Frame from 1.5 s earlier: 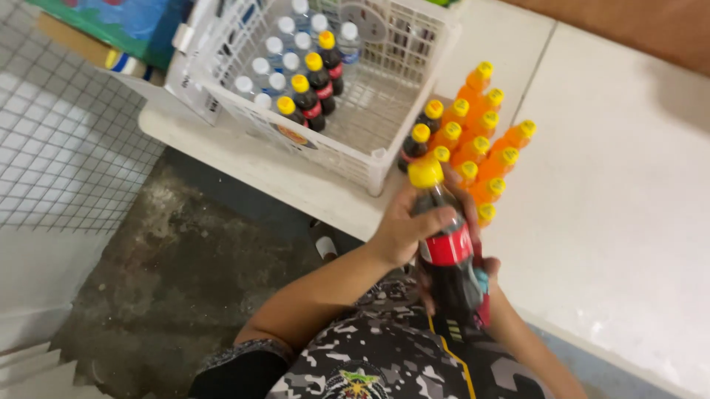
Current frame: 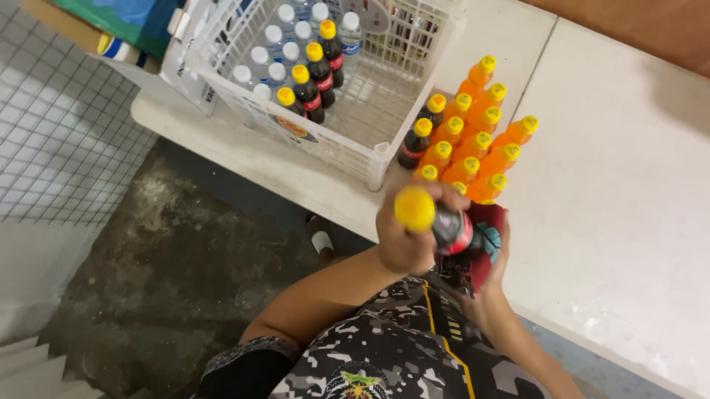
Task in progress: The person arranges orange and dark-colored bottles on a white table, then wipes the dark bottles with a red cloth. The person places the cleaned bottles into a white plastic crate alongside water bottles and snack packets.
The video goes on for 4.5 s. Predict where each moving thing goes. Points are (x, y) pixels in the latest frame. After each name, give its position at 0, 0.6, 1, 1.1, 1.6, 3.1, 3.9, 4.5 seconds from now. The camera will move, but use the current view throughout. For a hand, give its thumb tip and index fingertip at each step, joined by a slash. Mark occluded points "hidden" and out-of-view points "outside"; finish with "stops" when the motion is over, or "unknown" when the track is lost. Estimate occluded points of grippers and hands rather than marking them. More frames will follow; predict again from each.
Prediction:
cola bottle with yellow cap: (446, 229) (464, 255) (460, 254) (460, 251) (439, 234) (438, 196) (416, 179) (400, 127)
red patterned cloth: (481, 244) (490, 231) (494, 285) (496, 277) (464, 264) (469, 219) (416, 250) (398, 167)
left hand: (433, 249)/(452, 201) (498, 286)/(495, 235) (456, 214)/(468, 189) (452, 215)/(461, 187) (455, 225)/(447, 190) (438, 211)/(445, 184) (386, 165)/(430, 164) (398, 121)/(413, 119)
right hand: (502, 212)/(470, 204) (498, 220)/(480, 219) (501, 222)/(463, 217) (503, 224)/(462, 218) (452, 287)/(473, 228) (438, 236)/(482, 165) (397, 277)/(397, 225) (375, 180)/(376, 131)

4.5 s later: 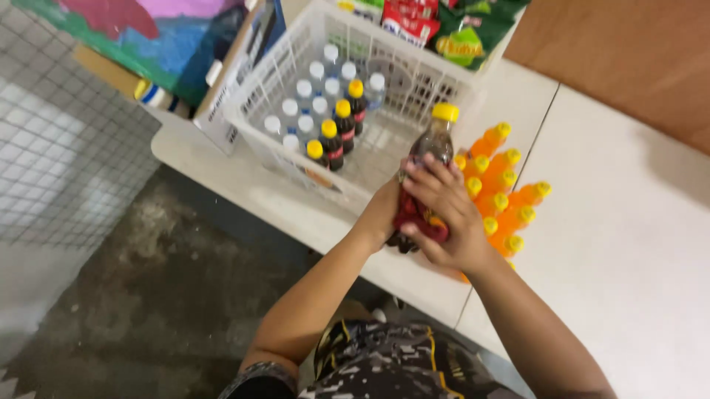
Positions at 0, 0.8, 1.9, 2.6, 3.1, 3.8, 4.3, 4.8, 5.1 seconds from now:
cola bottle with yellow cap: (424, 175) (370, 109) (380, 108) (379, 129) (380, 138) (387, 135) (390, 112) (380, 119) (387, 121)
red patterned cloth: (424, 216) (400, 90) (421, 118) (424, 99) (429, 108) (446, 92) (448, 84) (444, 89) (443, 88)
left hand: (425, 172)/(435, 166) (362, 74)/(380, 109) (385, 98)/(381, 109) (390, 126)/(381, 123) (390, 123)/(387, 134) (395, 120)/(396, 126) (403, 125)/(389, 97) (381, 85)/(382, 139) (394, 99)/(396, 133)
right hand: (400, 226)/(404, 180) (394, 83)/(403, 55) (437, 86)/(439, 92) (418, 88)/(457, 63) (421, 94)/(436, 87) (429, 79)/(440, 78) (442, 67)/(454, 69) (443, 69)/(436, 74) (438, 76)/(440, 79)

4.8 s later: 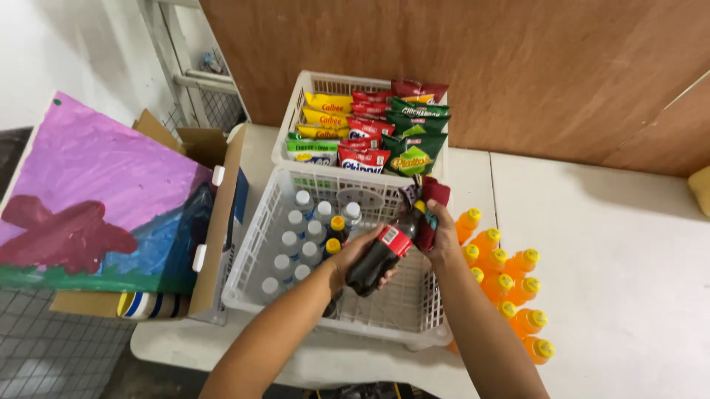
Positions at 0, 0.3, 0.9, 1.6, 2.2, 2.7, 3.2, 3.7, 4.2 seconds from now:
cola bottle with yellow cap: (387, 247) (392, 247) (385, 244) (391, 249) (385, 251) (386, 246) (350, 210) (385, 240) (381, 236)
red patterned cloth: (430, 211) (427, 206) (421, 210) (425, 210) (421, 211) (421, 209) (357, 239) (411, 212) (408, 209)
left hand: (379, 220)/(394, 263) (395, 231)/(401, 251) (380, 219)/(394, 258) (388, 227)/(398, 254) (394, 239)/(390, 244) (397, 244)/(383, 237) (333, 205)/(364, 207) (384, 221)/(399, 223) (375, 215)/(391, 216)
right hand: (425, 198)/(419, 199) (420, 199)/(421, 199) (417, 197)/(413, 198) (418, 193)/(417, 199) (410, 197)/(418, 196) (409, 196)/(418, 194) (352, 266)/(350, 222) (403, 215)/(420, 183) (400, 207)/(413, 187)

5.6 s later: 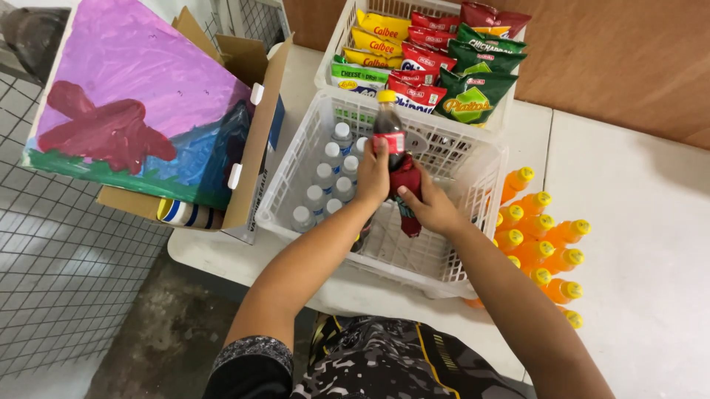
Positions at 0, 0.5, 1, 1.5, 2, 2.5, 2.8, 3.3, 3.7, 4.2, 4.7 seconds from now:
cola bottle with yellow cap: (388, 146) (418, 176) (419, 195) (428, 202) (420, 204) (421, 198) (424, 198) (419, 203) (422, 199) (417, 207) (416, 206)
red patterned cloth: (406, 191) (443, 176) (461, 175) (465, 177) (465, 178) (468, 177) (465, 179) stops
left hand: (384, 138)/(384, 136) (426, 168)/(423, 162) (415, 168)/(425, 209) (445, 225)/(430, 190) (425, 221)/(428, 209) (432, 211)/(425, 182) (428, 228)/(426, 186) (427, 222)/(427, 192) (430, 222)/(427, 179) (427, 220)/(432, 186) (426, 219)/(430, 187)
right hand: (396, 189)/(411, 164) (446, 149)/(454, 142) (471, 156)/(460, 149) (452, 160)/(469, 158) (452, 162)/(466, 161) (460, 161)/(474, 162) (457, 161)/(474, 161) (453, 158)/(472, 160) (455, 158)/(472, 158) (451, 161)/(469, 162) (460, 165)/(463, 157)

